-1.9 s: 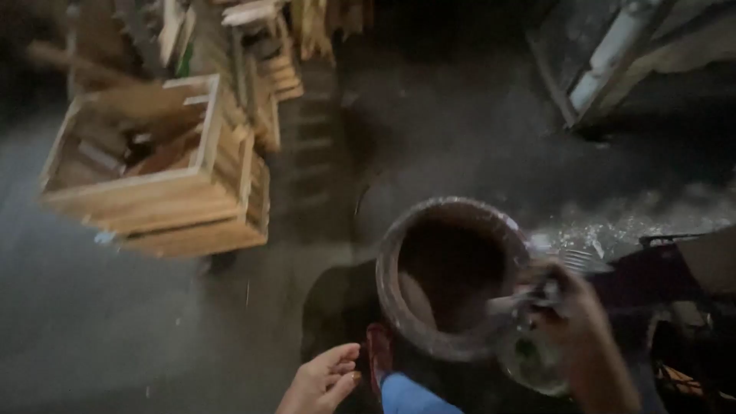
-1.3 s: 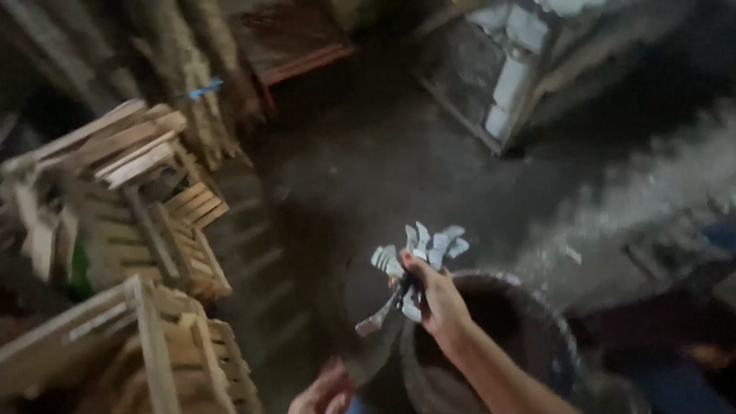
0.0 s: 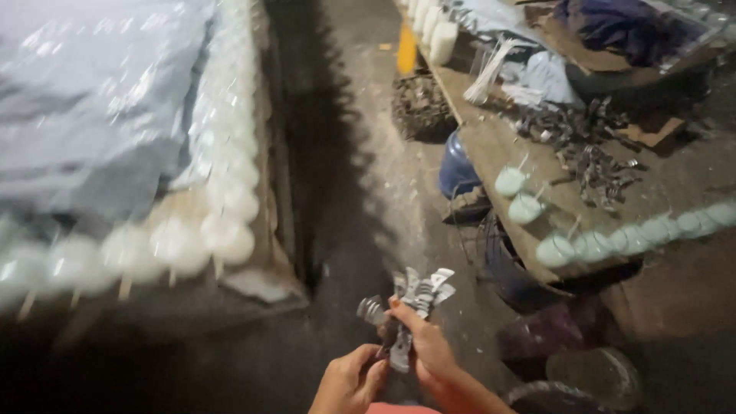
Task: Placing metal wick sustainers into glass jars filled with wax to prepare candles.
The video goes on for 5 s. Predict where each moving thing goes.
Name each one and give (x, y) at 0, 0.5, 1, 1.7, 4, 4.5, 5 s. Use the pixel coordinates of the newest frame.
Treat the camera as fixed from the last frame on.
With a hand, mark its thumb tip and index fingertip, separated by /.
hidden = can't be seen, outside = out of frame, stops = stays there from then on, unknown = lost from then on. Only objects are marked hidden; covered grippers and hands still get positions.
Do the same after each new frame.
bunch of metal wick holders: (405, 310) (395, 85) (350, 10) outside outside outside outside
left hand: (385, 363)/(385, 358) (372, 137)/(371, 135) (327, 75)/(324, 75) outside outside unknown
right hand: (393, 300)/(390, 311) (396, 114)/(395, 118) (346, 15)/(346, 21) outside outside outside outside

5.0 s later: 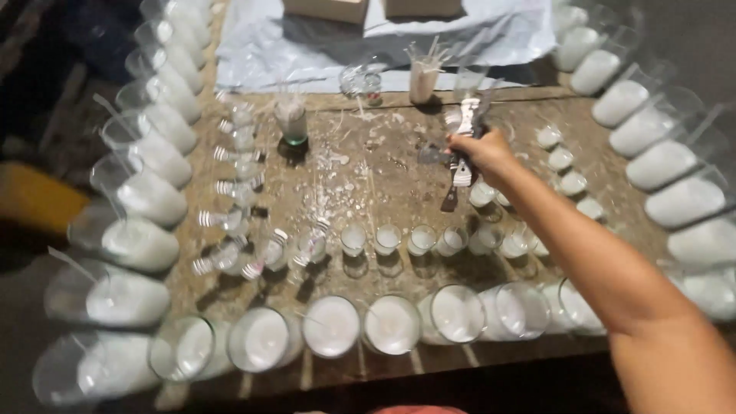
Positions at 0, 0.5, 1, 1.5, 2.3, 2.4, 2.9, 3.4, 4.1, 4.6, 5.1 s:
bunch of metal wick holders: (462, 149) (447, 190) (430, 178) stops
right hand: (442, 149)/(452, 146) (413, 189)/(403, 173) (401, 172)/(391, 170) (395, 202)/(371, 200) (364, 213)/(353, 212) (363, 213)/(353, 212) (360, 206)/(350, 202) (397, 191)/(399, 192) (408, 202)/(399, 203) (396, 208)/(390, 211) (392, 216)/(385, 218)

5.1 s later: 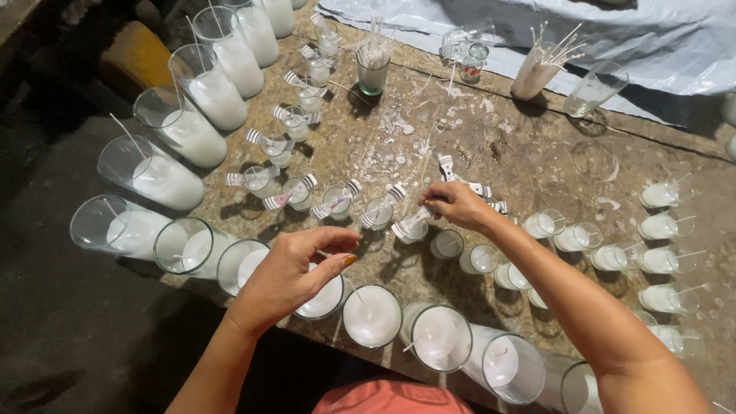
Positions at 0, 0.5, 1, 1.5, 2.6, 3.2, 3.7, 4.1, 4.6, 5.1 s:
striped metal wick holder: hidden hidden hidden (489, 211) (469, 246) (476, 251) (576, 279) (605, 296) (611, 311) (605, 317)
left hand: (350, 255)/(360, 234) (368, 277)/(377, 258) (421, 303)/(424, 276) (440, 349)/(439, 323) (441, 278)/(442, 259) (442, 286)/(443, 266) (485, 265)/(488, 262) (501, 265)/(500, 268) (503, 287)/(512, 272) (510, 289)/(500, 290)
right hand: (428, 204)/(421, 204) (458, 187)/(447, 183) (467, 204)/(483, 191) (490, 212)/(491, 214) (480, 225)/(472, 215) (481, 223)/(470, 221) (526, 247)/(512, 225) (536, 258)/(527, 248) (531, 277)/(519, 270) (534, 274)/(518, 266)

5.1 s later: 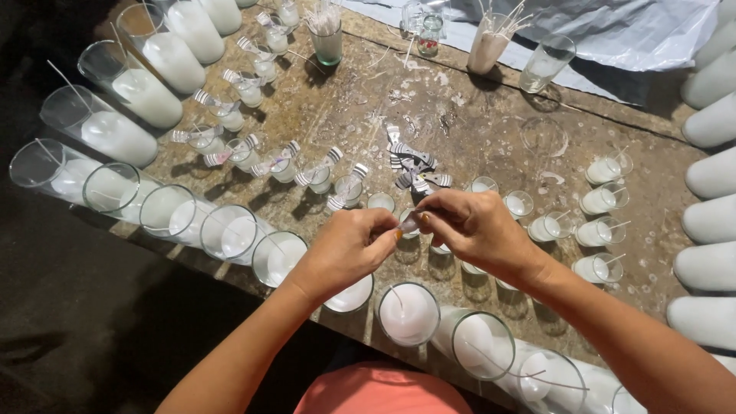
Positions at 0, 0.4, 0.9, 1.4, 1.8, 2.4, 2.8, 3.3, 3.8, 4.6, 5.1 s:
striped metal wick holder: (408, 221) (389, 201) (380, 203) stops
striped metal wick holder: hidden hidden hidden hidden hidden (426, 174) (416, 211) (417, 211) (416, 218) stops
striped metal wick holder: hidden hidden hidden hidden hidden hidden hidden hidden hidden (434, 159) (452, 234)
left hand: (403, 232)/(399, 236) (362, 220)/(360, 183) (328, 253)/(329, 227) (339, 248)/(340, 227) (328, 252)/(327, 231) (334, 259)/(335, 237) (341, 262)/(344, 240) (338, 269)/(341, 247) (333, 268)/(336, 245) (325, 266)/(328, 241) (341, 267)/(348, 245)
right hand: (422, 217)/(411, 210) (413, 187)/(409, 188) (401, 186)/(401, 197) (394, 185)/(395, 197) (415, 173)/(411, 176) (441, 172)/(441, 180) (448, 198)/(444, 203) (447, 197)/(443, 203) (435, 197)/(431, 196) (456, 174)/(450, 176) (471, 224)/(463, 221)

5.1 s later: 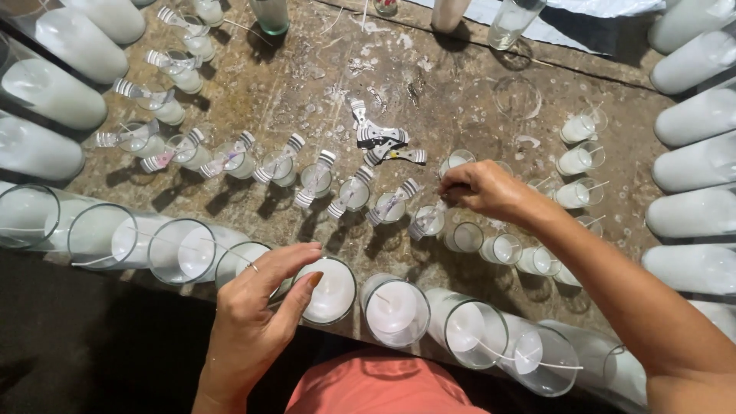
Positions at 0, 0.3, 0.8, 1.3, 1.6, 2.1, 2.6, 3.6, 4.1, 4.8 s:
striped metal wick holder: hidden hidden hidden hidden hidden (387, 113) (479, 219) (466, 233) stops
left hand: (315, 278)/(320, 254) (319, 285)/(321, 259) (319, 287)/(320, 261) (311, 282)/(314, 259) (302, 286)/(305, 260) (286, 283)/(289, 259) (421, 339)/(424, 318) (408, 348)/(410, 326) (388, 338)/(388, 317) (375, 343)/(377, 322)
right hand: (449, 202)/(440, 200) (444, 200)/(435, 198) (440, 200)/(433, 201) (429, 176)/(429, 181) (392, 137)/(384, 126) (417, 115)/(410, 113) (495, 183)/(486, 183) (472, 204)/(466, 204) (473, 168)/(479, 179) (431, 111)/(436, 123)

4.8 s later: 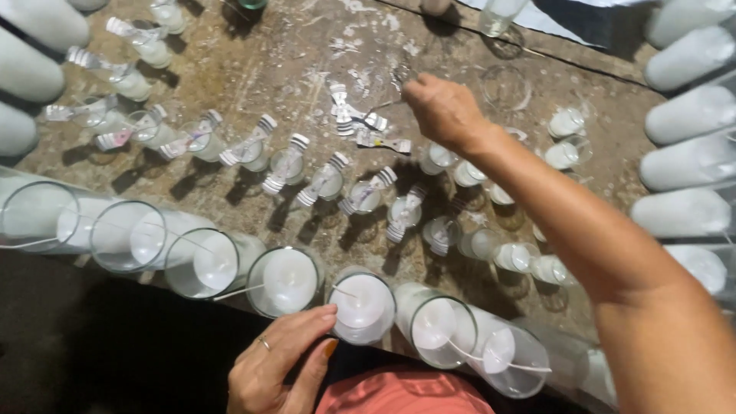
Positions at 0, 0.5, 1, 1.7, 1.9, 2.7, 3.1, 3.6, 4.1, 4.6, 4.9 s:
striped metal wick holder: (391, 102) (488, 247) (487, 249) (487, 252) (486, 251) (480, 246) stops
metal wick holder with yellow spot: (383, 143) (383, 143) (383, 143) (383, 143) (383, 143) (383, 143) (383, 143) (383, 128) (541, 260) (524, 263) (521, 261)
left hand: (332, 342)/(335, 319) (405, 355)/(412, 332) (420, 367)/(423, 344) (416, 363)/(423, 341) (418, 364)/(423, 342) (405, 365)/(411, 340) (379, 364)/(381, 344) (381, 369)/(383, 348) (449, 386)/(459, 364) (463, 397)/(473, 372) (465, 392)/(474, 367)
right hand: (414, 97)/(419, 111) (508, 218)/(500, 214) (503, 220)/(496, 219) (500, 223)/(493, 223) (500, 222)/(491, 222) (491, 213)/(483, 207) (406, 135)/(422, 144) (418, 122)/(420, 127) (559, 225)/(546, 220) (543, 229)/(530, 229) (535, 229)/(522, 228)

